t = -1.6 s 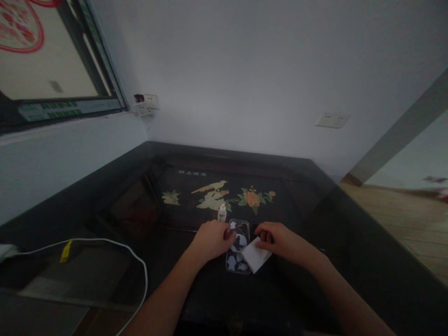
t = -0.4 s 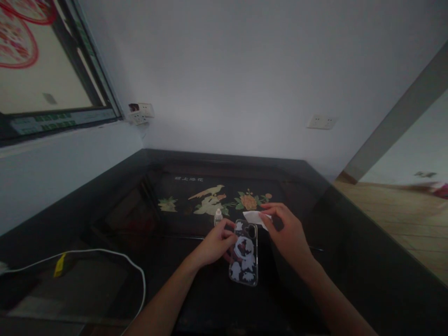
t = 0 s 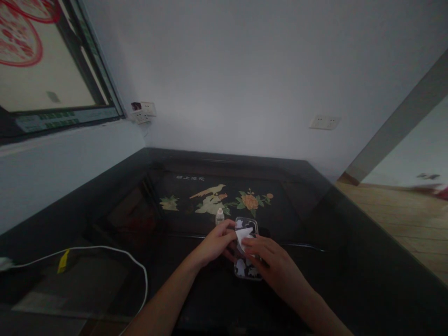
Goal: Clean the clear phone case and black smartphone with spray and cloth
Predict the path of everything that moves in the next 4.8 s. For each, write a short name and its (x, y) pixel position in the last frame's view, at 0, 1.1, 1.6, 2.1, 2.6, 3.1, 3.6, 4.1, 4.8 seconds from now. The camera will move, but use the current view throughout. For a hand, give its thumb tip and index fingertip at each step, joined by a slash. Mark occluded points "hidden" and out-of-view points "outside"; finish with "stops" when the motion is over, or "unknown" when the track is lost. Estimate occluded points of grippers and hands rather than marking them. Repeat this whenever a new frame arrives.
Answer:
clear patterned phone case: (246, 248) (246, 248) (244, 247) (232, 246) (232, 253) (234, 246) (234, 251) stops
folded white cloth: (245, 239) (243, 226) (238, 284) (264, 241) (248, 220) (215, 290) (262, 218) (235, 248) (262, 229)
left hand: (242, 234)/(240, 231) (239, 233)/(238, 229) (237, 232)/(236, 228) (238, 232)/(243, 233) (235, 222)/(253, 238) (233, 219)/(255, 233) (233, 220)/(255, 234) (234, 220)/(253, 228) (235, 220)/(254, 232)
right hand: (250, 257)/(243, 255) (250, 241)/(244, 236) (254, 306)/(239, 293) (272, 233)/(266, 230) (256, 234)/(247, 219) (234, 321)/(213, 307) (270, 226)/(262, 212) (250, 271)/(231, 259) (270, 239)/(262, 225)

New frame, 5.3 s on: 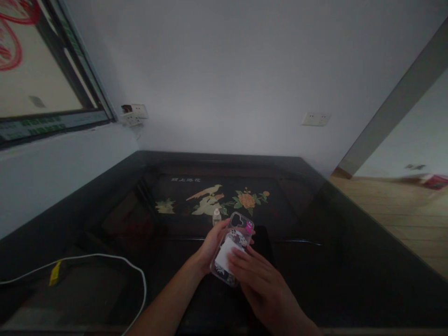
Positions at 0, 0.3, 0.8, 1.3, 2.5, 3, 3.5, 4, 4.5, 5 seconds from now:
clear patterned phone case: (232, 249) (232, 250) (235, 259) (241, 258) (239, 252) (242, 252) (234, 249) stops
folded white cloth: (229, 255) (235, 329) (286, 209) (280, 216) (279, 218) (279, 217) stops
left hand: (231, 220)/(251, 230) (231, 219)/(251, 232) (241, 229)/(248, 233) (251, 235)/(237, 233) (247, 233)/(230, 228) (251, 234)/(235, 229) (274, 243)/(254, 234) (273, 243)/(253, 230) (274, 244)/(252, 229) (275, 250)/(251, 231)
right hand: (244, 277)/(227, 266) outside/(222, 329) (291, 207)/(289, 204) (286, 212)/(281, 209) (283, 213)/(278, 211) (284, 213)/(279, 211) (289, 211)/(283, 209) (291, 210)/(284, 208) (287, 211)/(282, 209) (288, 211)/(282, 209)

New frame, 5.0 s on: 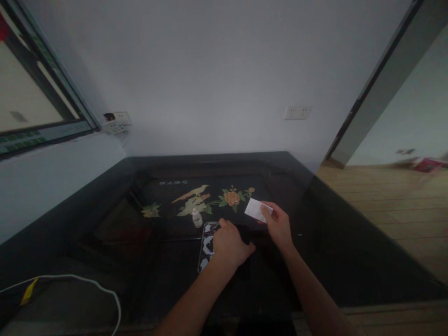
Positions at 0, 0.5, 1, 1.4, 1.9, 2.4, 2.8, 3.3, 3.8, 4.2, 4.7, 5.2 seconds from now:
black smartphone: (239, 250) (238, 251) (234, 257) (236, 254) (237, 248) (236, 246) (234, 245) stops
folded white cloth: (258, 210) (258, 210) (254, 218) (241, 231) (242, 225) (255, 207) (230, 224) (240, 264) (231, 220) (228, 284) (237, 216) (221, 297)
left hand: (252, 244)/(231, 228) (252, 245)/(232, 230) (250, 239)/(234, 235) (249, 240)/(230, 229) (242, 226)/(241, 224) (230, 222)/(242, 229) (225, 216)/(241, 223) (222, 216)/(240, 224) (224, 214)/(242, 220) stops
right hand: (261, 206)/(259, 204) (261, 206)/(259, 203) (254, 212)/(253, 212) (242, 227)/(238, 227) (244, 219)/(241, 219) (258, 205)/(257, 203) (238, 236)/(227, 229) (247, 258)/(238, 253) (237, 232)/(226, 224) (241, 295)/(223, 288) (243, 221)/(236, 213) (235, 301)/(217, 297)

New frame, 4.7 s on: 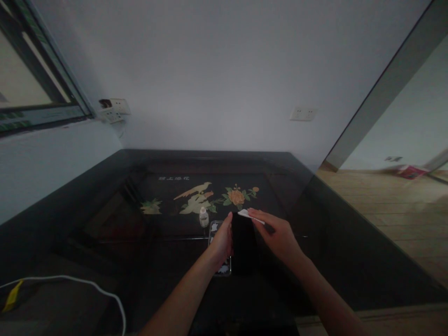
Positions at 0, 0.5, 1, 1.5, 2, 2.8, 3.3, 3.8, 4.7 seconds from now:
folded white cloth: (249, 217) (237, 303) (269, 243) (272, 234) (270, 225) (232, 231) (256, 237) (244, 215) (272, 216)
left hand: (234, 213)/(249, 219) (232, 214)/(250, 220) (246, 225)/(243, 221) (244, 223)/(247, 226) (235, 214)/(252, 223) (228, 211)/(250, 218) (229, 211)/(255, 221) (234, 216)/(254, 220) (238, 216)/(261, 231)
right hand: (256, 221)/(248, 214) (253, 307)/(234, 303) (275, 242)/(269, 237) (276, 230)/(273, 228) (276, 221)/(272, 220) (240, 248)/(224, 240) (264, 239)/(255, 230) (251, 232)/(239, 223) (278, 219)/(273, 214)

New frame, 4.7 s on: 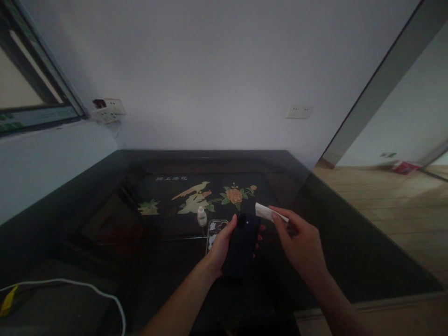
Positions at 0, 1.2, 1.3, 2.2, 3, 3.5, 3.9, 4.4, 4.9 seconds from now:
black smartphone: (241, 245) (238, 241) (237, 241) (235, 236) (235, 239) (239, 241) (239, 242) (235, 239) (239, 243)
folded white cloth: (270, 214) (274, 214) (260, 209) (231, 277) (231, 245) (265, 257) (267, 239) (241, 248) (252, 304)
left hand: (236, 215)/(259, 229) (230, 212)/(253, 219) (229, 212)/(253, 221) (221, 210)/(245, 214) (225, 211)/(247, 220) (230, 213)/(241, 217) (232, 214)/(240, 226) (229, 212)/(237, 226) (226, 212)/(235, 223)
right hand: (275, 216)/(270, 211) (279, 222)/(273, 211) (268, 217)/(261, 206) (247, 297)/(232, 286) (243, 262)/(227, 253) (271, 262)/(262, 254) (275, 249)/(269, 235) (255, 276)/(240, 265) (276, 315)/(260, 305)

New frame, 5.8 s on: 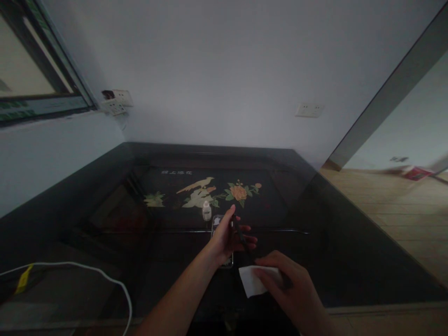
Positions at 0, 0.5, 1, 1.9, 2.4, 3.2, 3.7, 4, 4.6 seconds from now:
clear patterned phone case: (223, 242) (223, 242) (223, 242) (223, 242) (223, 242) (223, 242) (229, 240) (237, 239) (241, 244)
black smartphone: (244, 241) (241, 240) (240, 240) (246, 242) (248, 244) (254, 242) (254, 241) (255, 238) (251, 241)
folded white cloth: (258, 280) (263, 262) (261, 282) (272, 232) (280, 234) stops
left hand: (233, 208)/(240, 219) (236, 209)/(242, 220) (236, 209)/(242, 220) (245, 212)/(244, 220) (254, 220)/(244, 222) (218, 230)/(214, 235) (221, 230)/(219, 236) (234, 228)/(224, 223) (239, 232)/(239, 229)
right hand: (259, 271)/(257, 268) (268, 255)/(267, 253) (264, 273)/(263, 275) (265, 230)/(265, 236) (251, 239)/(250, 246) (257, 233)/(258, 242) (258, 233)/(259, 242) (261, 230)/(259, 239) (255, 232)/(253, 239)

